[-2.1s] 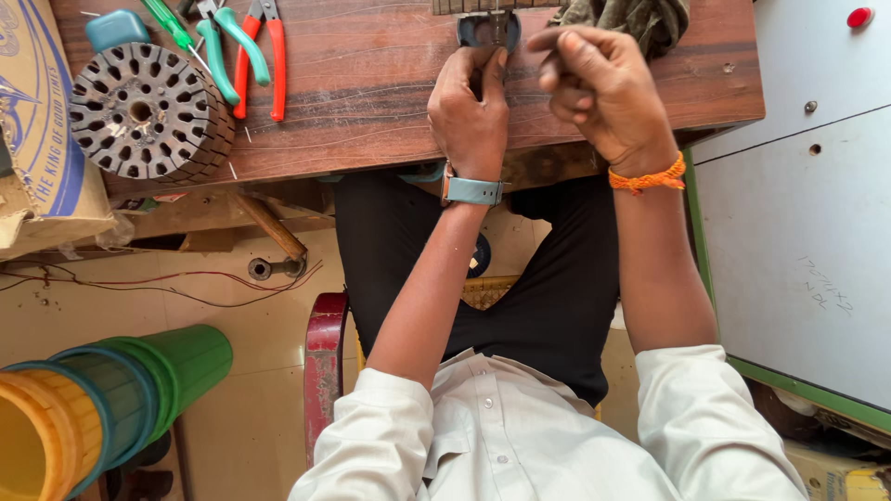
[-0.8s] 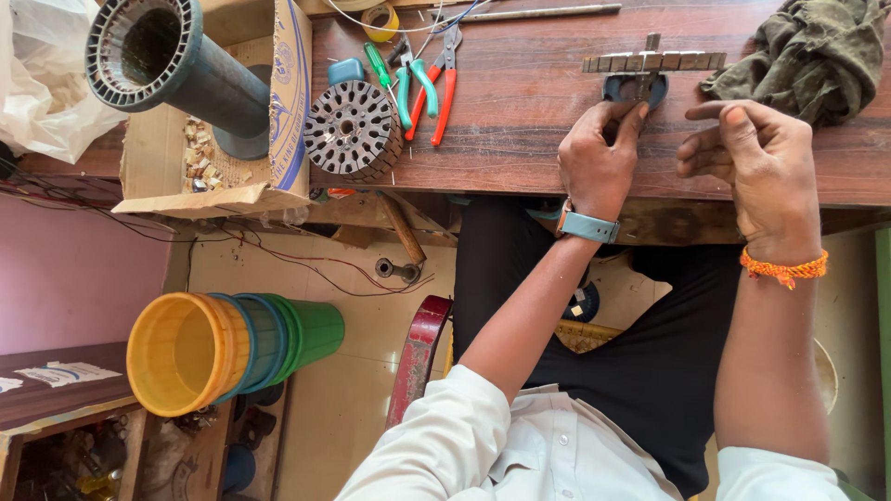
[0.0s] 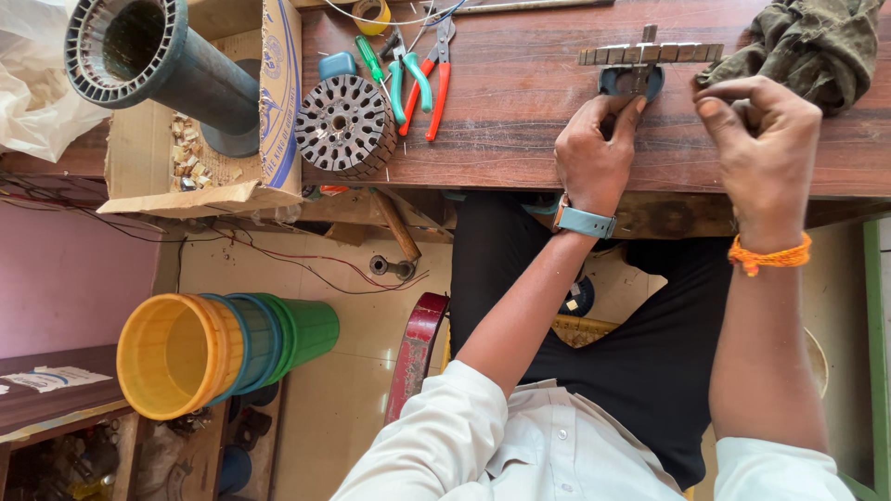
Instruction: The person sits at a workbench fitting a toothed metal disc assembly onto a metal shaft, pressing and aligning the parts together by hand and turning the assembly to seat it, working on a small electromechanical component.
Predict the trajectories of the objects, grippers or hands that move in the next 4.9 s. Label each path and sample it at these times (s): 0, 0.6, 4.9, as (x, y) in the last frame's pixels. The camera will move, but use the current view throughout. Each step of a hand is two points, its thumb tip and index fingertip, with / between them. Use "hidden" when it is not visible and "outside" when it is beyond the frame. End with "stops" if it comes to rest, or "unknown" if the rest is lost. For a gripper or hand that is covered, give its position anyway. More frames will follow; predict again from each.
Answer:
right hand: (699, 100)/(702, 91) (693, 105)/(690, 99) (689, 114)/(700, 116)

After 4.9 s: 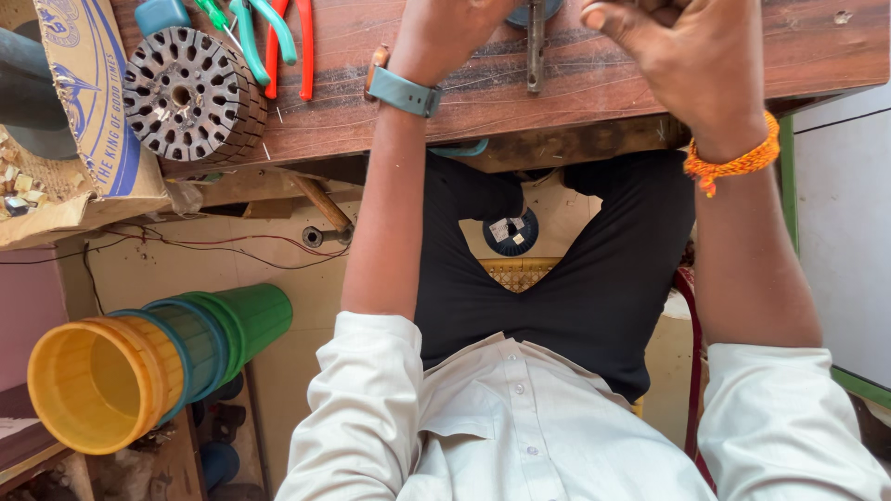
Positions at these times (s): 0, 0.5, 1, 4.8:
toothed metal disc on a shaft: hidden hidden (533, 9) outside
right hand: (595, 21)/(607, 22) (565, 51)/(567, 49) (575, 50)/(576, 48) unknown

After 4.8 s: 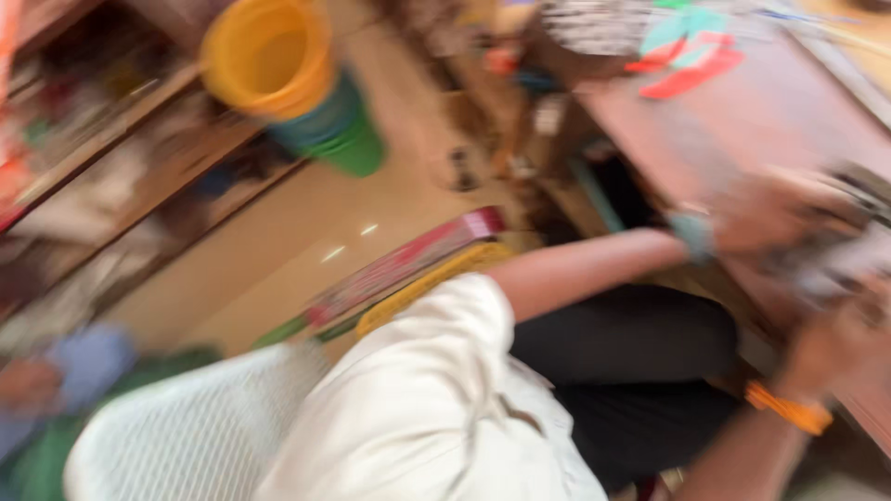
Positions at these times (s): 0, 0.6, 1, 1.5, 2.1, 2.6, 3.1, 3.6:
toothed metal disc on a shaft: (860, 195) (878, 214) (875, 218) (882, 223) (851, 233) (827, 216) (809, 232) (808, 245)
left hand: (806, 243)/(813, 234) (821, 225)/(833, 219) (825, 229)/(830, 220) (829, 223)/(838, 213) (794, 188)/(809, 189) (783, 185)/(802, 182) (801, 191)/(793, 175) (796, 189)/(805, 166)

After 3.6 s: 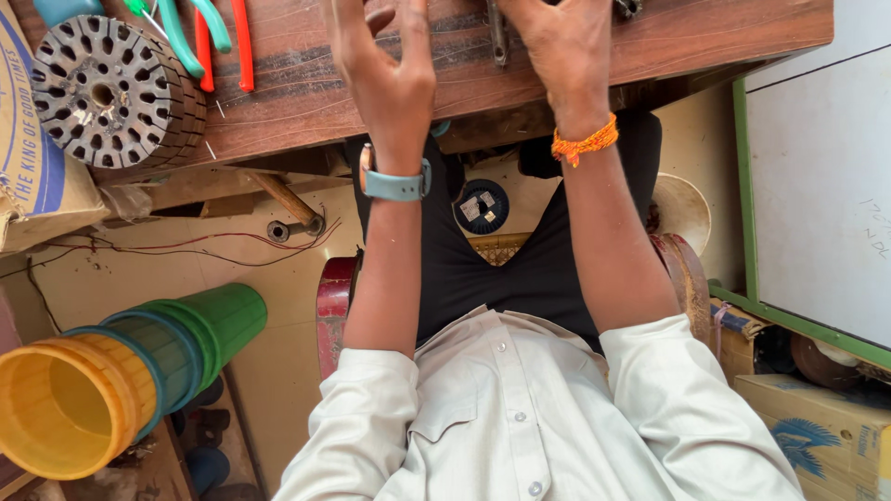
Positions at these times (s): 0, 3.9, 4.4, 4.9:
toothed metal disc on a shaft: (494, 4) hidden outside outside

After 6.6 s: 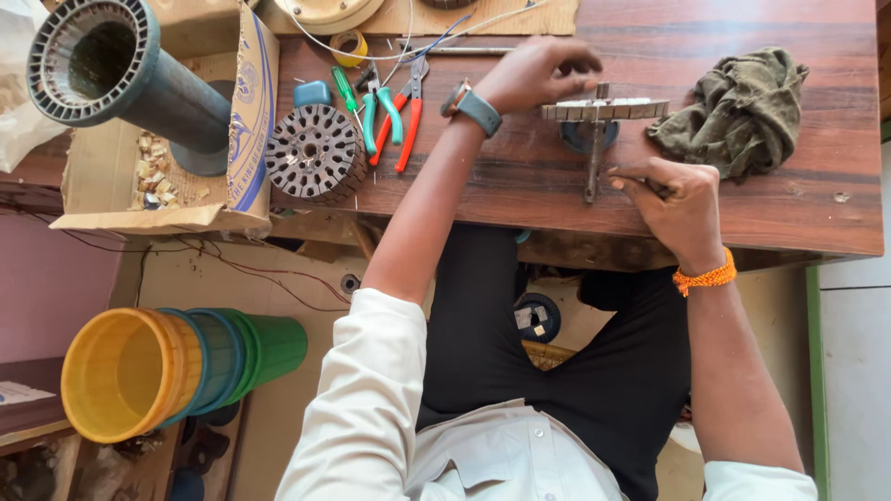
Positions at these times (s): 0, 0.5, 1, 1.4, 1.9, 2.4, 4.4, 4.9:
left hand: (604, 76)/(606, 59) (568, 44)/(578, 20) (569, 136)/(555, 84) (567, 146)/(558, 87) (577, 199)/(609, 165) (599, 178)/(605, 152) (601, 136)/(599, 138) (616, 131)/(599, 106)
right hand: (618, 180)/(619, 169) (615, 186)/(616, 176) (610, 186)/(608, 178) (605, 192)/(598, 181) (600, 200)/(599, 190) (606, 201)/(603, 191) unknown

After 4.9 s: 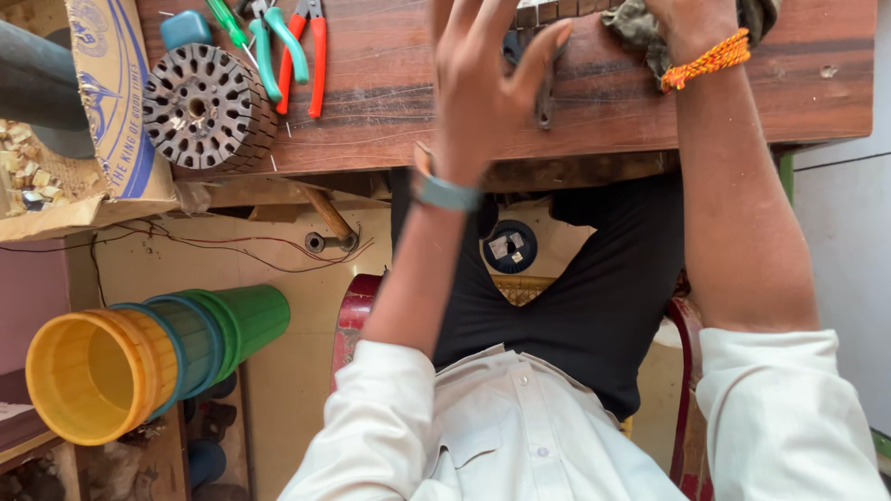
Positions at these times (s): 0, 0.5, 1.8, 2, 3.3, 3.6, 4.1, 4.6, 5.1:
left hand: (562, 27)/outside (556, 38)/(525, 7) (555, 46)/outside (552, 45)/outside (550, 47)/outside (553, 52)/outside (431, 47)/outside (179, 295)/(83, 320) (226, 260)/(122, 277)

